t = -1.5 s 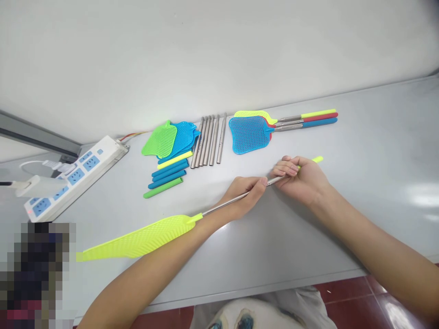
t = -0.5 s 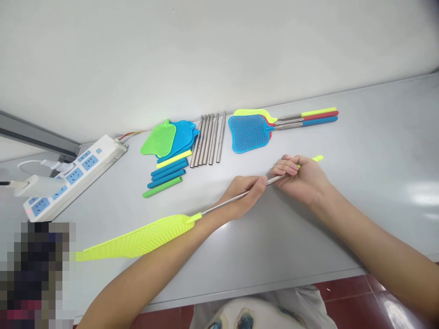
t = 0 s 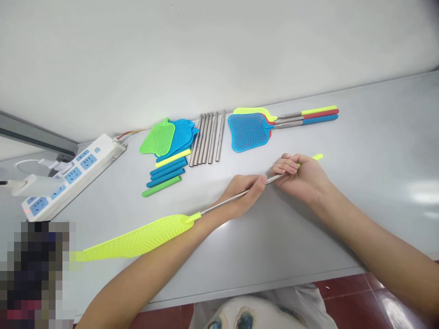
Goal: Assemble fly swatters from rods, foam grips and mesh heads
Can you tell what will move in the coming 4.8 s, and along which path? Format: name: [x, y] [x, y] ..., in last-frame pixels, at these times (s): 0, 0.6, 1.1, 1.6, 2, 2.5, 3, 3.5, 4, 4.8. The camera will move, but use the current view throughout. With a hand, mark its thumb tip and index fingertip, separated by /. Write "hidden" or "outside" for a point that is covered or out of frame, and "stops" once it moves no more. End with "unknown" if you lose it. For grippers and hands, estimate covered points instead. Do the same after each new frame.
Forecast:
neon yellow telescopic fly swatter: [196, 217] [197, 216] [195, 216] [194, 212] [194, 210] [198, 208] [215, 183] [221, 190] stops
left hand: [267, 178]/[255, 201] [267, 177]/[254, 201] [265, 176]/[253, 200] [266, 176]/[253, 200] [265, 176]/[252, 198] [265, 174]/[251, 199] [241, 165]/[244, 190] [250, 170]/[245, 198] [255, 171]/[250, 199] [254, 170]/[250, 196]
right hand: [289, 164]/[294, 158] [287, 162]/[295, 158] [286, 163]/[297, 160] [286, 164]/[298, 164] [285, 167]/[299, 168] [289, 161]/[300, 156] [309, 151]/[322, 148] [293, 161]/[305, 160] [293, 161]/[304, 158] [292, 160]/[302, 157]

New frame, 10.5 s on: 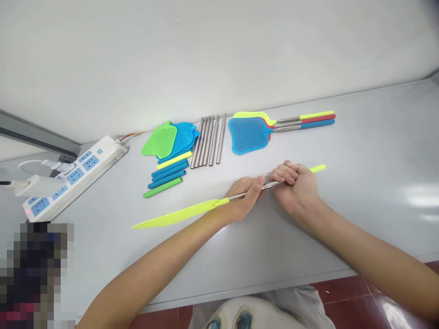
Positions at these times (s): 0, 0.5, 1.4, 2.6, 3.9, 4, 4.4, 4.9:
neon yellow telescopic fly swatter: [224, 201] [225, 202] [225, 198] [229, 197] [254, 172] [258, 168] [267, 164] [273, 157]
left hand: [263, 176]/[255, 201] [265, 178]/[258, 200] [263, 177]/[252, 199] [256, 175]/[266, 202] [266, 177]/[263, 195] [264, 173]/[264, 190] [243, 167]/[253, 178] [198, 159]/[225, 167]
right hand: [286, 168]/[296, 167] [286, 170]/[295, 168] [288, 168]/[298, 163] [286, 173]/[296, 174] [304, 157]/[318, 153] [307, 154]/[324, 151] [309, 152]/[326, 149] [319, 149]/[335, 147]

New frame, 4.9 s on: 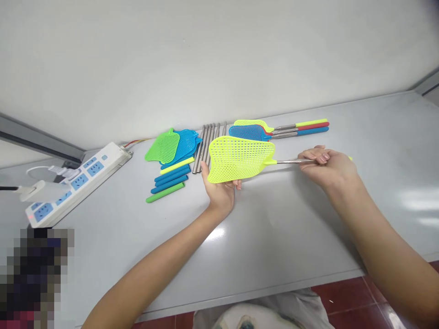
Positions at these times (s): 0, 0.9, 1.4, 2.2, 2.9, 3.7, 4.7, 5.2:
left hand: [202, 164]/[228, 171] [212, 163]/[227, 171] [210, 162]/[227, 171] [213, 162]/[226, 165] [212, 160]/[226, 164] [202, 163]/[227, 166] [222, 161]/[237, 171] [222, 159]/[235, 171]
right hand: [315, 154]/[331, 152] [317, 151]/[332, 149] [314, 153]/[328, 151] [311, 154]/[324, 155] [308, 156]/[322, 156] [309, 156]/[323, 155] [313, 154]/[326, 152] [312, 155]/[324, 156]

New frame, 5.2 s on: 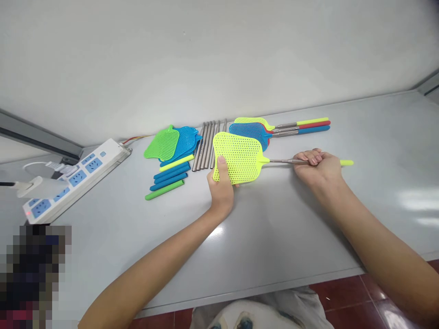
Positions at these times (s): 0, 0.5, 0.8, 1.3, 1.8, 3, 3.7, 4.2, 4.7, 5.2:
right hand: [312, 153]/[325, 154] [309, 155]/[322, 156] [310, 155]/[322, 156] [309, 155]/[322, 157] [309, 156]/[321, 158] [308, 157]/[320, 159] [308, 156]/[320, 158] [311, 157]/[323, 158] [307, 158]/[318, 161] [306, 158]/[318, 160]

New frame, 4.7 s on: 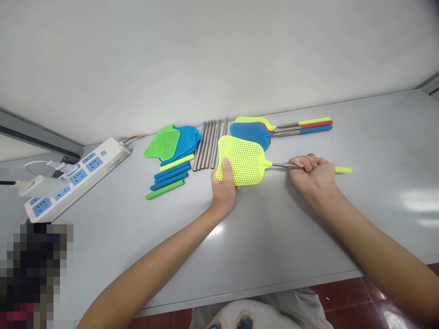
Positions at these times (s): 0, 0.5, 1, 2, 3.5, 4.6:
neon yellow telescopic fly swatter: [268, 164] [269, 165] [271, 164] [274, 167] [269, 165] [221, 185]
left hand: [227, 158]/[236, 169] [229, 159]/[237, 172] [235, 159]/[239, 175] [242, 162]/[243, 181] [258, 179]/[253, 191] [226, 174]/[240, 198]
right hand: [309, 159]/[320, 162] [308, 159]/[319, 161] [308, 158]/[319, 159] [310, 162]/[321, 164] [297, 164]/[307, 158] [266, 167]/[258, 179]

